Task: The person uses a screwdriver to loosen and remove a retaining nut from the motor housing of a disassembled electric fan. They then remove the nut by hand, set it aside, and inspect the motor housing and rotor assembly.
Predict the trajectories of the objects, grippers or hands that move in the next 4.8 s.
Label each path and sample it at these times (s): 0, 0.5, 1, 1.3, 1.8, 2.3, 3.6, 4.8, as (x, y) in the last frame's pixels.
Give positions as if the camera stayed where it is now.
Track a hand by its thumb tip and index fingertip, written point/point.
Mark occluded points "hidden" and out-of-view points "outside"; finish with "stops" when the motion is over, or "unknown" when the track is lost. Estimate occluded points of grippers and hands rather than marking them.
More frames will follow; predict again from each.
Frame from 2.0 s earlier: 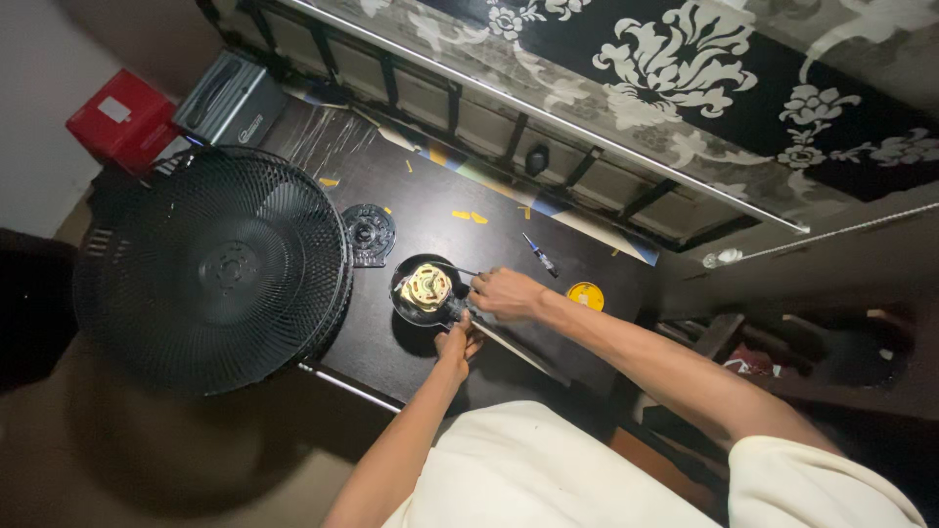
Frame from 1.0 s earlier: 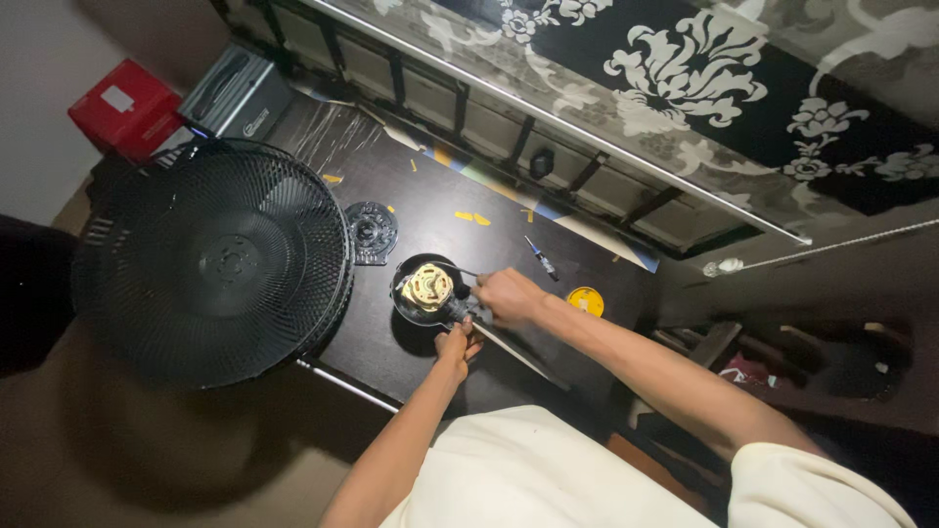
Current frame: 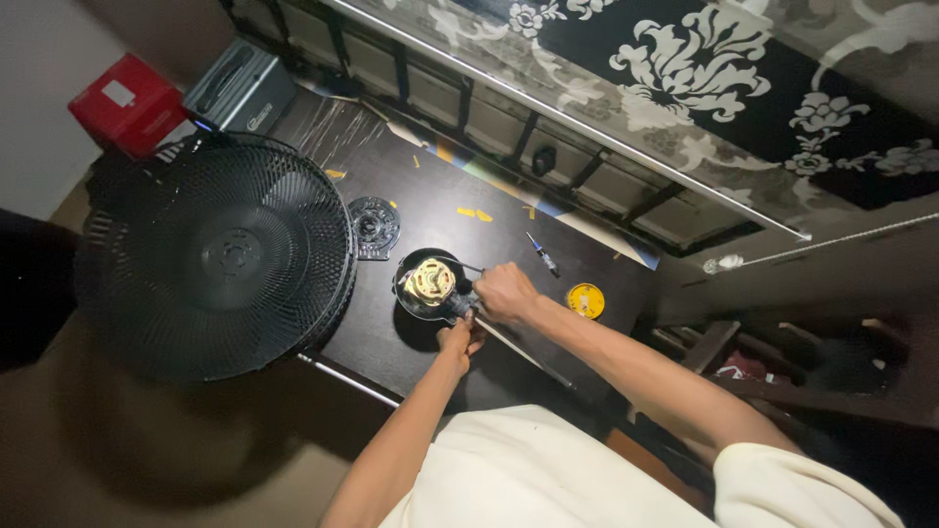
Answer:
black-handled screwdriver: hidden hidden (513, 307) (530, 321) (535, 305) (531, 305) (521, 268) (521, 268)
left hand: (472, 311)/(473, 319) (479, 327)/(485, 332) (514, 316)/(522, 313) (532, 308)/(533, 314) (542, 309)/(546, 310) (534, 298)/(537, 299) (484, 306)/(486, 302) (471, 297)/(471, 289)
right hand: (491, 304)/(492, 296) (506, 313)/(506, 304) (520, 318)/(524, 307) (537, 334)/(544, 323) (544, 328)/(545, 315) (543, 323)/(540, 312) (505, 286)/(507, 283) (490, 298)/(490, 300)

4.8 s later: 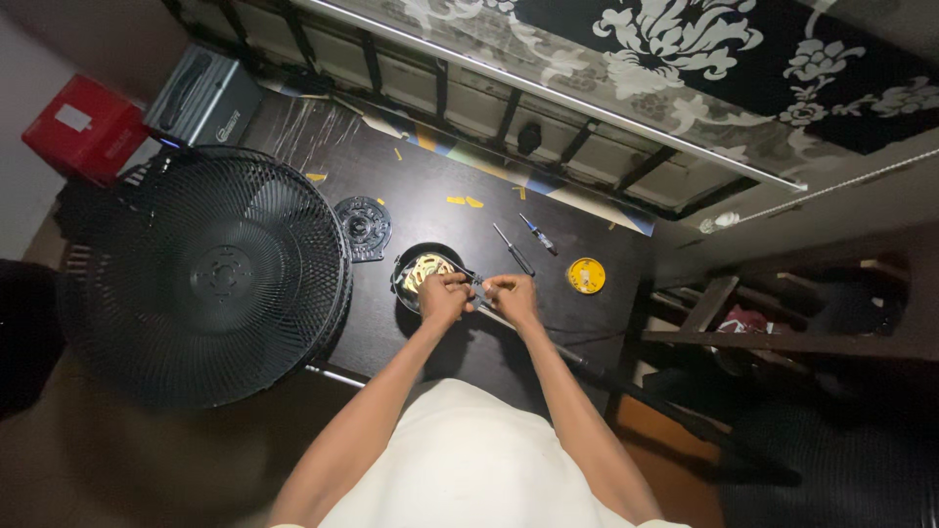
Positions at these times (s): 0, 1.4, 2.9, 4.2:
left hand: (466, 286)/(465, 278) (470, 288)/(470, 287) (465, 291)/(470, 292) (436, 287)/(437, 275)
right hand: (486, 284)/(485, 285) (482, 283)/(483, 278) (477, 284)/(481, 284) (454, 266)/(465, 262)

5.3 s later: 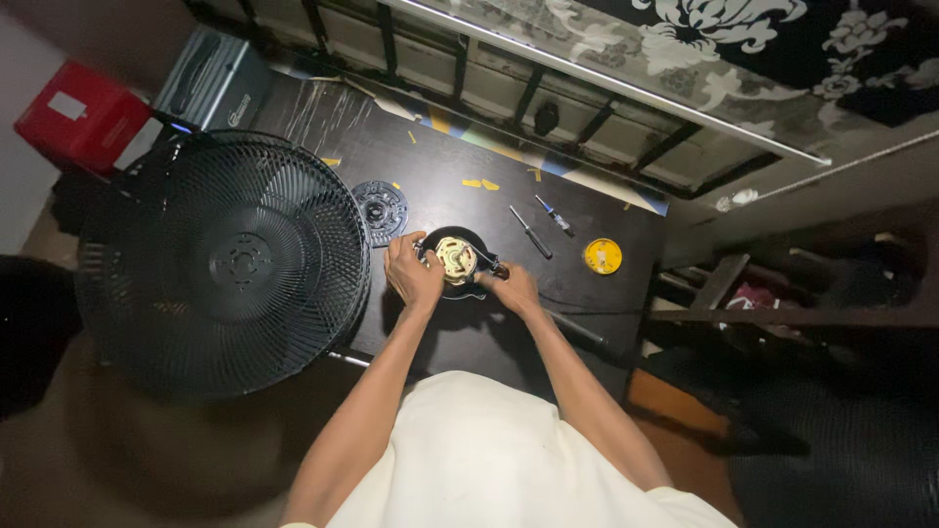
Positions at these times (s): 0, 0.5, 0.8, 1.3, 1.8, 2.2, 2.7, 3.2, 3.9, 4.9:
fan motor housing on stand pole: (455, 260) (445, 264) (443, 270) (449, 274) (448, 274) (451, 275) (463, 275) (524, 292) (524, 307) (512, 318)
left hand: (428, 253)/(420, 236) (418, 265)/(409, 245) (417, 280)/(407, 257) (426, 281)/(410, 264) (434, 290)/(406, 275) (437, 292)/(411, 258) (446, 286)/(430, 253) (509, 300)/(495, 270) (515, 321)/(492, 294) (467, 307)/(461, 302)
right hand: (479, 278)/(493, 273) (473, 273)/(487, 282) (471, 280)/(485, 287) (498, 303)/(510, 301) (506, 300)/(517, 305) (501, 301)/(515, 317) (511, 304)/(526, 329) (569, 326)/(577, 356) (574, 334)/(586, 360) (550, 305)/(553, 314)

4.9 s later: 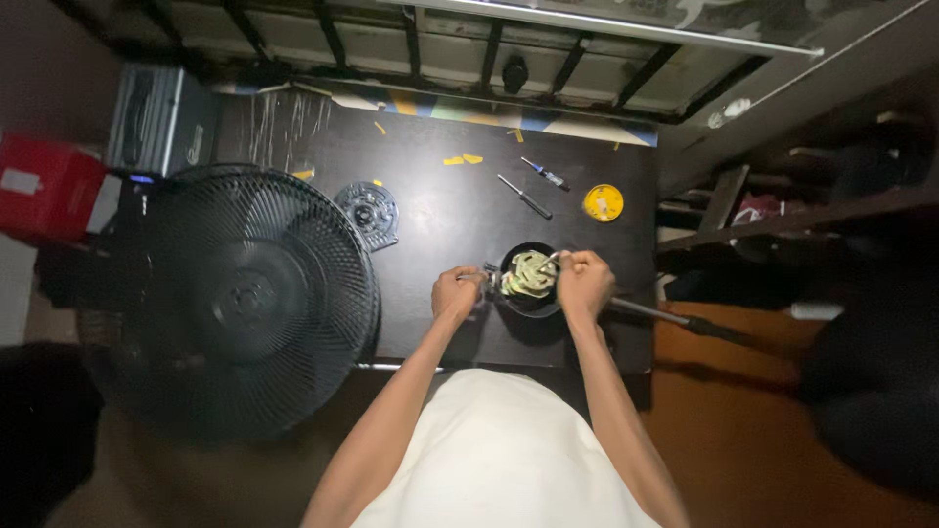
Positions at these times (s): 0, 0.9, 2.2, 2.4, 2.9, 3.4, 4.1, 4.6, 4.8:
right hand: (565, 254)/(569, 263) (511, 279)/(540, 240) (510, 276)/(538, 233) (511, 274)/(541, 233) (511, 275)/(541, 235) (513, 274)/(540, 243) stops

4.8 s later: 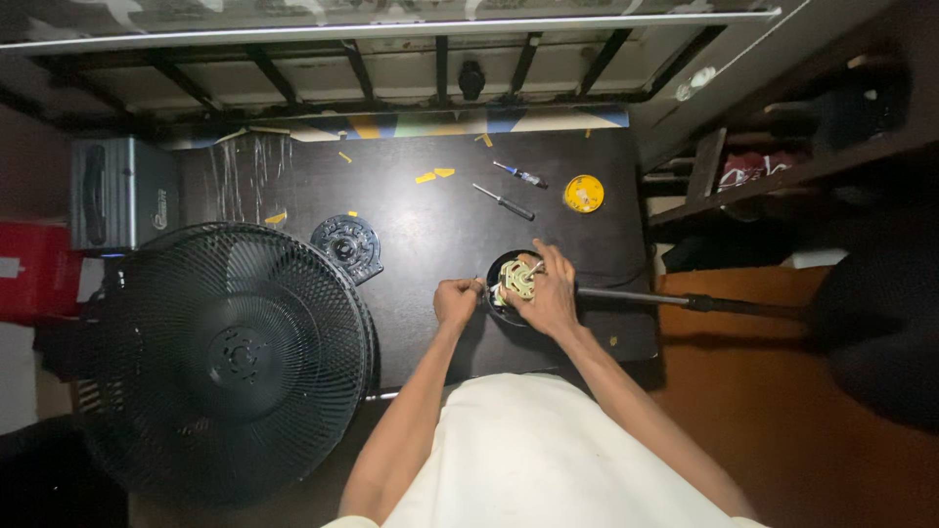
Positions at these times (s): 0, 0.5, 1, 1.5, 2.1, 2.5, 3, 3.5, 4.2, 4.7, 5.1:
fan motor housing on stand pole: (518, 285) (517, 290) (516, 289) (517, 291) (517, 290) (516, 287) (518, 289) (511, 260) (504, 251) (522, 249) (521, 254)
left hand: (480, 281)/(477, 285) (474, 283)/(473, 285) (475, 278)/(474, 277) (477, 279)/(480, 285) (478, 279)/(475, 280) (473, 289)/(474, 278) (480, 284)/(477, 280) (471, 273)/(466, 271) (474, 263)/(467, 241) (478, 262)/(480, 259) (489, 251)/(484, 244)
right hand: (504, 296)/(523, 258) (518, 312)/(522, 267) (518, 309)/(523, 268) (520, 313)/(525, 271) (524, 309)/(528, 269) (520, 311)/(525, 267) (520, 310)/(526, 269) (509, 282)/(519, 241) (497, 278)/(516, 222) (567, 235)/(567, 253) (586, 221)/(578, 234)

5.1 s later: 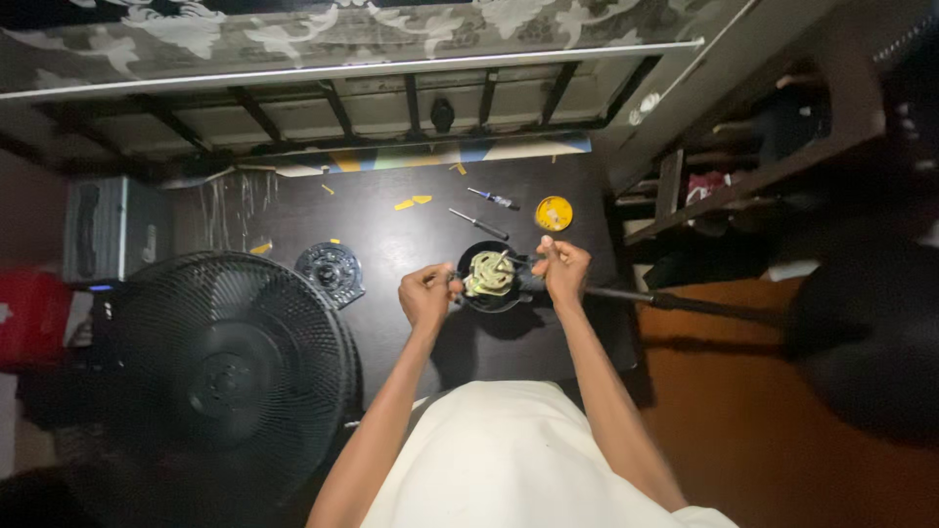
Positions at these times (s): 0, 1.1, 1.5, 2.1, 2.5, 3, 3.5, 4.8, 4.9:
round black motor cover: (329, 274) (329, 274) (301, 288) (355, 308) (361, 297) (366, 288) (368, 279) (495, 247) (494, 248)
left hand: (452, 272)/(449, 266) (408, 320)/(401, 311) (372, 358)/(354, 344) (377, 340)/(343, 329) (380, 327)/(342, 320) (367, 317)/(354, 310) (365, 304)/(362, 296) (457, 256)/(461, 250) (456, 258)/(461, 251)
right hand: (545, 240)/(540, 253) (406, 302)/(396, 288) (358, 338)/(330, 315) (386, 321)/(373, 297) (383, 313)/(379, 275) (375, 301)/(378, 264) (404, 302)/(409, 291) (533, 242)/(533, 224) (531, 243)/(532, 226)

